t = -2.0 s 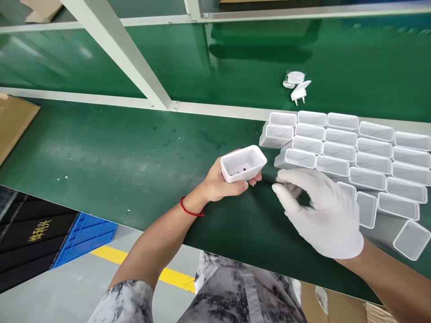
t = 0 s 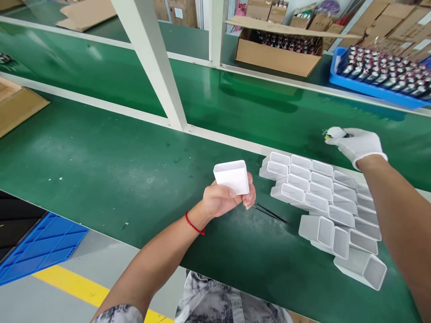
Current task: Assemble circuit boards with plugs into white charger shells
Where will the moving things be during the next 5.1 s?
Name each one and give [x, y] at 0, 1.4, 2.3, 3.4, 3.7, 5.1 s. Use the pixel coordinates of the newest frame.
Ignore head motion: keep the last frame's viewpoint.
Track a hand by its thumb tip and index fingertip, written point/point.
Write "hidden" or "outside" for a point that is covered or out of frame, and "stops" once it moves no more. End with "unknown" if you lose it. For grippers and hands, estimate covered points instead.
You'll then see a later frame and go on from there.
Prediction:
white charger shell: [232, 177] [288, 211] [289, 209] [296, 211] [282, 209] [293, 217]
circuit board with white plug: [333, 135] [319, 223] [314, 218] [294, 208] [282, 202] [289, 205]
left hand: [238, 195]/[250, 183] [273, 229]/[277, 193] [274, 228]/[278, 193] [280, 231]/[275, 196] [277, 224]/[267, 185] [270, 207]/[276, 190]
right hand: [319, 134]/[329, 138] [307, 225]/[297, 213] [301, 219]/[291, 209] [295, 227]/[293, 207] [269, 217]/[269, 205] [273, 211]/[259, 197]

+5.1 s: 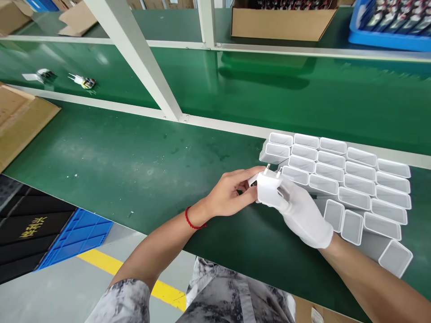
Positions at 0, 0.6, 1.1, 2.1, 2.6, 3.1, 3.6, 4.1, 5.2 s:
white charger shell: [271, 195] [265, 185] [272, 192] [323, 177] [327, 122] [337, 126] [351, 131] [351, 131] hidden
circuit board with white plug: [268, 182] [264, 175] [269, 180] [302, 149] [363, 85] [357, 100] [350, 116] hidden hidden
black tweezers: hidden hidden hidden [267, 200] [267, 200] [267, 200] [267, 200] [287, 200] [267, 195]
left hand: [262, 190]/[272, 172] [261, 174]/[262, 182] [265, 182]/[266, 172] [253, 167]/[256, 182] [257, 189]/[266, 187] [253, 181]/[259, 157] [263, 188]/[265, 168] [255, 177]/[254, 159] [260, 188]/[265, 166]
right hand: [261, 193]/[253, 181] [278, 174]/[255, 174] [261, 181]/[265, 198] [330, 155]/[307, 155] [331, 120]/[331, 110] unknown

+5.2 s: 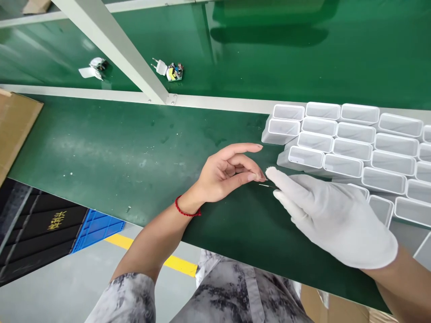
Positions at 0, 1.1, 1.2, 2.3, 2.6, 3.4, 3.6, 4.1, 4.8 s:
right hand: [289, 184]/[270, 169] [291, 183]/[272, 179] [291, 184]/[272, 180] [291, 182]/[278, 180] [292, 182]/[278, 180] [292, 181]/[278, 179] [291, 182]/[277, 180] [292, 179]/[281, 177] [291, 180]/[276, 179]

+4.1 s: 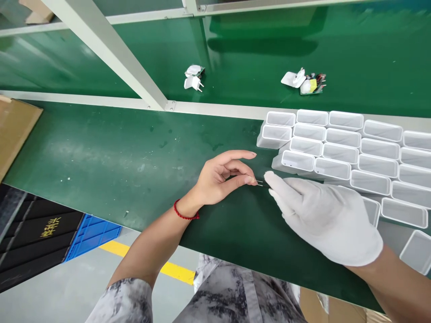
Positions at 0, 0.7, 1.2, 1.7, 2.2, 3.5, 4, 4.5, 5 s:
black tweezers: [265, 184] [263, 186] [264, 185] [263, 184] [260, 193] [291, 198] stops
white charger shell: [296, 161] [296, 161] [296, 161] [296, 161] [296, 161] [266, 190] [262, 184] [248, 170] [252, 180]
circuit board with white plug: [194, 77] [194, 77] [194, 77] [194, 77] [194, 77] [299, 66] [295, 93] [288, 132] [278, 195]
left hand: [253, 179]/[258, 157] [254, 181]/[260, 159] [254, 179]/[259, 157] [255, 181]/[261, 158] [252, 174]/[256, 156] [257, 199]/[263, 175] [255, 196]/[263, 164] [246, 186]/[247, 152] [256, 195]/[265, 160]
right hand: [285, 182]/[275, 180] [284, 183]/[271, 181] [285, 182]/[273, 179] [284, 181]/[273, 181] [289, 193]/[266, 188] [292, 55]/[308, 71] unknown

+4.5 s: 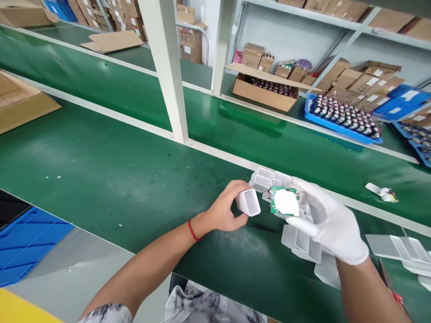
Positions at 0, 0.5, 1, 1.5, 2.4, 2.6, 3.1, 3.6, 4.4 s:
white charger shell: [249, 202] [250, 210] [250, 212] [250, 212] [253, 205] [255, 208] [260, 211] [262, 214] [262, 217]
circuit board with white plug: [277, 183] [275, 213] [273, 212] [270, 212] [263, 198] [261, 200] [252, 199] [256, 203] [254, 203]
left hand: [246, 213]/[253, 189] [251, 221]/[261, 197] [251, 221]/[265, 199] [251, 221]/[266, 201] [259, 220]/[252, 194] [259, 222]/[252, 194] [258, 211]/[262, 201] [259, 212]/[261, 202] [256, 213]/[258, 199]

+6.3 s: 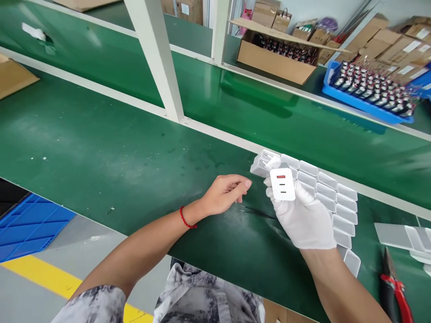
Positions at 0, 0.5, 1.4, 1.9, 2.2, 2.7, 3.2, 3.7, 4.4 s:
black tweezers: [259, 213] [259, 213] [259, 213] [259, 213] [259, 213] [246, 208] [252, 191] [251, 193] [252, 196]
white charger shell: [283, 184] [285, 181] hidden hidden hidden [345, 152] [345, 152] hidden hidden
circuit board with white plug: [272, 161] [285, 157] hidden hidden hidden [359, 138] [359, 138] hidden hidden
left hand: [252, 182]/[249, 193] [243, 192]/[253, 191] [242, 194]/[254, 186] [246, 195]/[257, 185] [241, 191]/[253, 180] [249, 186]/[250, 175] [250, 188]/[254, 176] stops
right hand: [291, 176]/[275, 170] [303, 173]/[294, 163] unknown

